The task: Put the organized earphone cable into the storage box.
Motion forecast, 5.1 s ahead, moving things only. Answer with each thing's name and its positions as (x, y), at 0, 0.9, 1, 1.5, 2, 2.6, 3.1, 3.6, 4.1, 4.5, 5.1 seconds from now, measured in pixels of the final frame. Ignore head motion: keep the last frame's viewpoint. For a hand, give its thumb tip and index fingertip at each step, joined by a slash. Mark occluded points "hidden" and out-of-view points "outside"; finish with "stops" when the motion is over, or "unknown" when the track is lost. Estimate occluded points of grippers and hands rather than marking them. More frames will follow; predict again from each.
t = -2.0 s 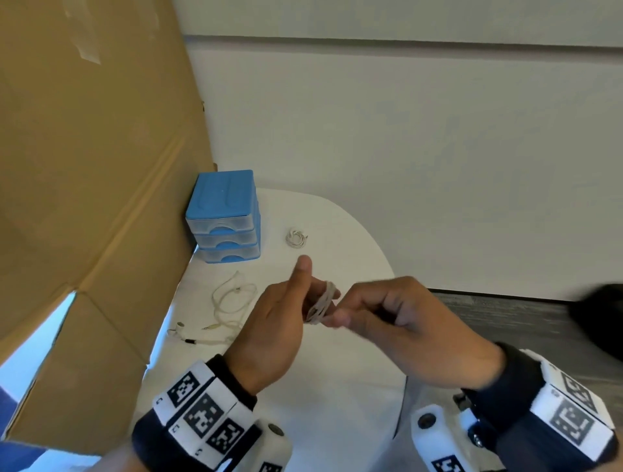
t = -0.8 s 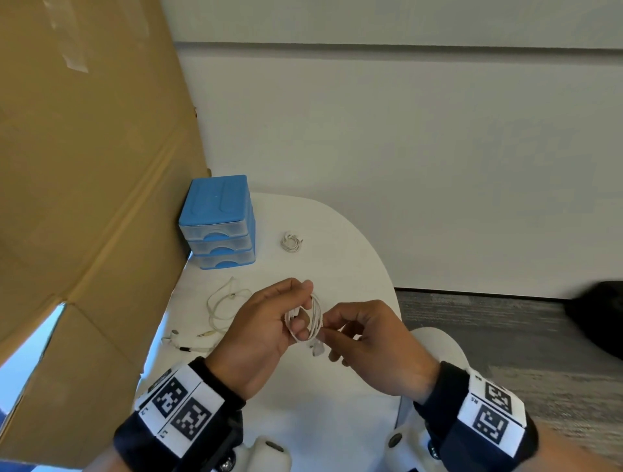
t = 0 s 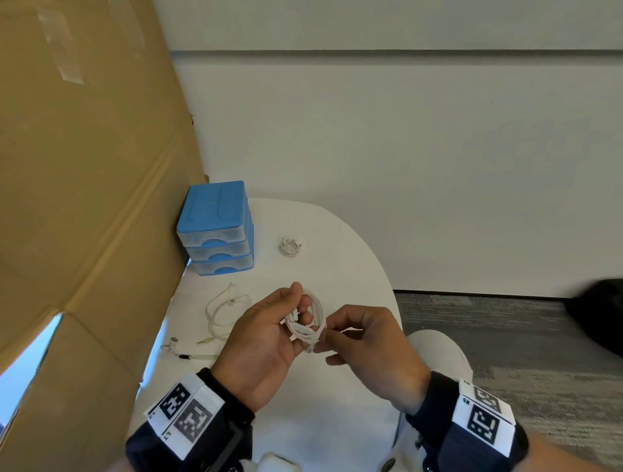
white wired earphones: (306, 323) (310, 316) (310, 317) (323, 315) (294, 304) (301, 299) (277, 292) (285, 294) (287, 289) (299, 297) (294, 291)
left hand: (301, 286)/(304, 300) (301, 290)/(308, 307) (303, 290)/(311, 310) (321, 300)/(323, 322) (280, 275)/(292, 290) (289, 284)/(298, 294) (269, 281)/(278, 285) (285, 297)/(288, 298) (282, 287)/(289, 289) (291, 293)/(300, 294) (290, 288)/(305, 295)
right hand: (321, 332)/(319, 339) (324, 319)/(328, 316) (322, 322)/(325, 316) (311, 325)/(319, 311) (312, 338)/(321, 338) (309, 299)/(310, 295) (280, 284)/(285, 278) (292, 287)/(298, 282) (294, 314)/(291, 313) (312, 294)/(309, 298) (301, 282)/(299, 277)

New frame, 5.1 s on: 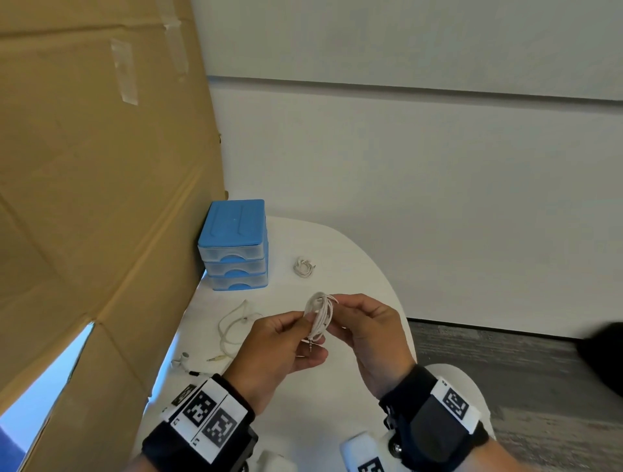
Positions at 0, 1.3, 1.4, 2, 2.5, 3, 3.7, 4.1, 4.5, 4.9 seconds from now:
white wired earphones: (317, 315) (316, 326) (316, 325) (306, 317) (299, 324) (304, 322) (307, 290) (309, 288) (306, 290) (303, 293)
left hand: (314, 312)/(329, 320) (306, 313)/(312, 318) (305, 311)/(311, 319) (300, 306)/(306, 310) (301, 294)/(310, 313) (301, 291)/(313, 313) (273, 305)/(273, 305) (276, 312)/(276, 313) (216, 294)/(223, 294) (227, 294)/(232, 296)
right hand: (326, 306)/(324, 301) (319, 331)/(323, 321) (318, 329)/(322, 321) (314, 315)/(318, 300) (314, 321)/(327, 325) (310, 313)/(303, 317) (316, 292)/(318, 295) (316, 286)/(322, 291) (283, 293)/(283, 297) (261, 380)/(266, 382)

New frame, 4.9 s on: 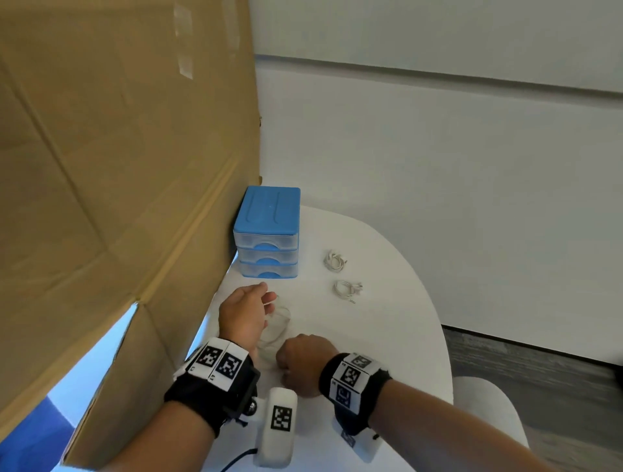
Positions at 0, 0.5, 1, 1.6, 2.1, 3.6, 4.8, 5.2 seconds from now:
beige flat-cable earphones: (274, 329) (317, 306) (317, 269) (345, 286) (338, 296) (346, 230) (354, 276) (349, 331)
left hand: (262, 283)/(268, 286) (313, 296)/(315, 287) (293, 281)/(300, 284) (330, 260)/(338, 265) (318, 242)/(329, 246) (279, 246)/(286, 249) (264, 271)/(269, 273) (326, 300)/(331, 257)
right hand: (289, 374)/(293, 376) (325, 277)/(316, 287) (350, 229)/(339, 233) (329, 230)/(333, 243) (327, 270)/(331, 248) (360, 219)/(375, 236) (367, 241)/(361, 269) (312, 283)/(329, 300)

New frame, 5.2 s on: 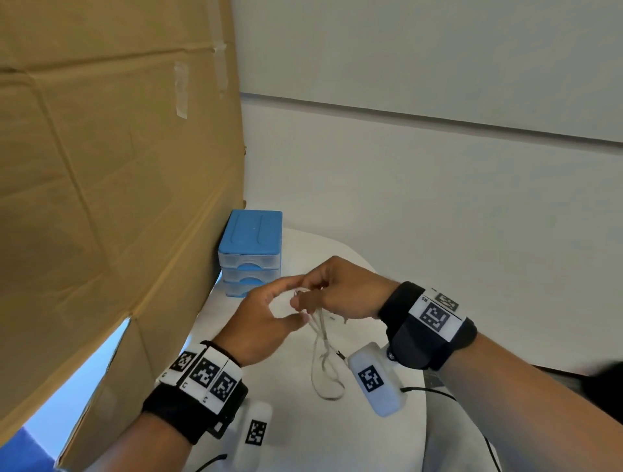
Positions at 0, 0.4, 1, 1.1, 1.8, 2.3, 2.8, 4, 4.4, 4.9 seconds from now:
beige flat-cable earphones: (321, 336) (297, 290) (300, 287) (290, 279) (307, 199) (306, 311) (300, 328) (331, 390) (347, 381) (347, 366)
left hand: (305, 313)/(309, 274) (277, 292)/(270, 304) (243, 300)/(244, 315) (234, 298)/(238, 314) (229, 324)/(242, 334) (220, 299)/(228, 299) (291, 313)/(304, 318) (333, 336)/(330, 365) (366, 344)/(372, 367) (333, 320)/(345, 313)
right hand: (291, 297)/(307, 313) (347, 225)/(331, 231) (342, 137)/(345, 145) (371, 245)/(378, 227) outside (324, 207)/(330, 228) (310, 293)/(295, 280) (343, 350)/(335, 359) (386, 350)/(378, 348) (361, 395)/(356, 416)

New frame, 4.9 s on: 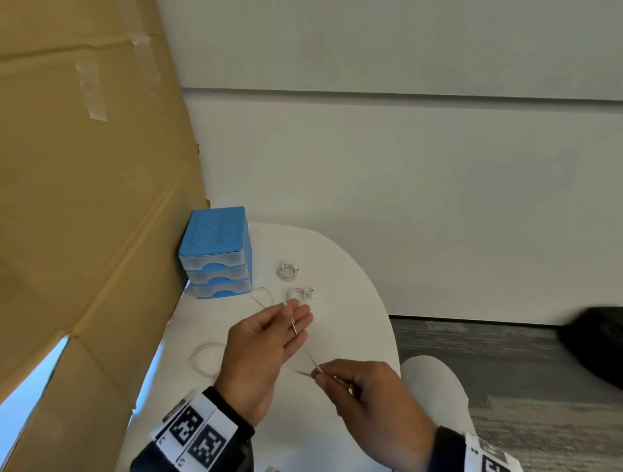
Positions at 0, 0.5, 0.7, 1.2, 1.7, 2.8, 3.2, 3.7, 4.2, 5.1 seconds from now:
beige flat-cable earphones: (304, 350) (289, 364) (321, 355) (300, 330) (335, 346) (314, 329) (276, 285) (209, 257) (241, 282) (242, 276)
left hand: (288, 308)/(300, 299) (287, 315)/(298, 309) (315, 349)/(334, 361) (272, 283)/(315, 296) (281, 283)/(355, 346) (272, 268)/(334, 319) (243, 246)/(252, 269) (181, 224)/(196, 239) (230, 246)/(253, 261) (204, 244)/(263, 255)
right hand: (318, 377)/(315, 397) (304, 400)/(295, 398) (338, 335)/(328, 341) (306, 378)/(316, 400) (356, 305)/(347, 316) (328, 343)/(334, 356) (332, 353)/(337, 336) (376, 291)/(371, 307) (336, 302)/(331, 280) (271, 313)/(258, 336)

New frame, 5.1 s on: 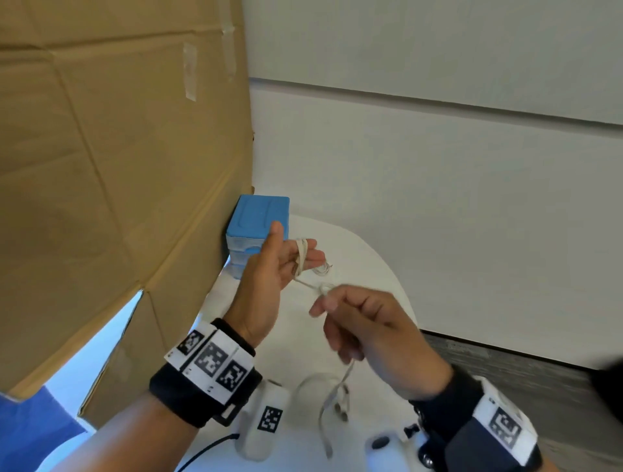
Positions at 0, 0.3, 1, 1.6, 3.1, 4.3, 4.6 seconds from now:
beige flat-cable earphones: (302, 261) (336, 288) (278, 249) (293, 253) (270, 244) (280, 263) (287, 266)
left hand: (272, 225)/(318, 245) (301, 235)/(359, 283) (249, 212)/(295, 237) (239, 203)/(315, 248) (241, 204)/(288, 227) (271, 222)/(282, 241) (274, 225)/(260, 255)
right hand: (325, 300)/(314, 319) (354, 234)/(349, 258) (324, 304)/(316, 313) (329, 270)/(324, 276) (304, 333)/(292, 343) (306, 279)/(290, 288) (292, 282)/(297, 270)

